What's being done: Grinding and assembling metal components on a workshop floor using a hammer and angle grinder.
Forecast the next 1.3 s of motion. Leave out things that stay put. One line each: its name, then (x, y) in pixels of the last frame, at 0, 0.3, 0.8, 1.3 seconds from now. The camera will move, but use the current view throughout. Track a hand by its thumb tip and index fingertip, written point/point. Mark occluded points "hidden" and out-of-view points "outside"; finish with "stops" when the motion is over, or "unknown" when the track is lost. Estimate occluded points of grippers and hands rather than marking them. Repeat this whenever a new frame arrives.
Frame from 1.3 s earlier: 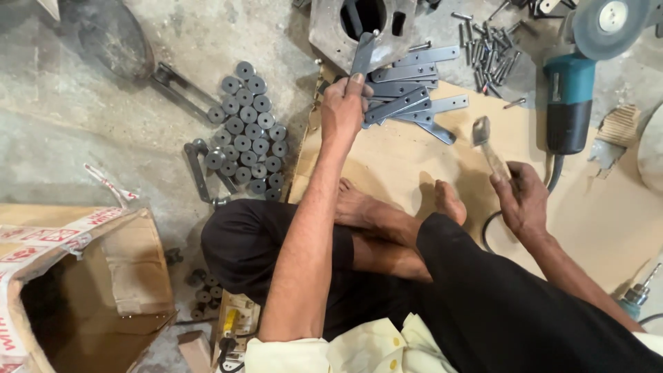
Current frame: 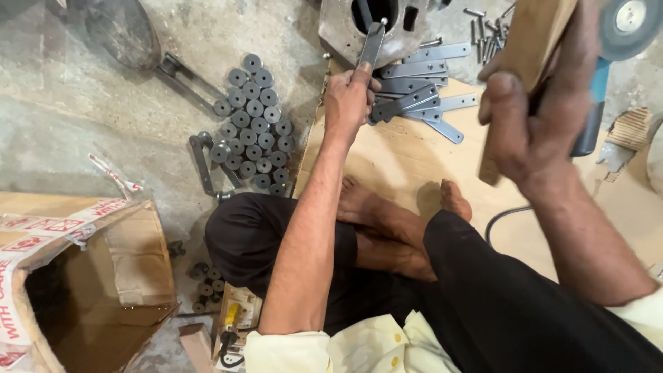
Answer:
wooden-handled hammer: (530, 52) (480, 67) (549, 62) (580, 107)
right hand: (510, 73)/(580, 3) (460, 60)/outside (544, 59)/(521, 60) (456, 80)/(472, 63)

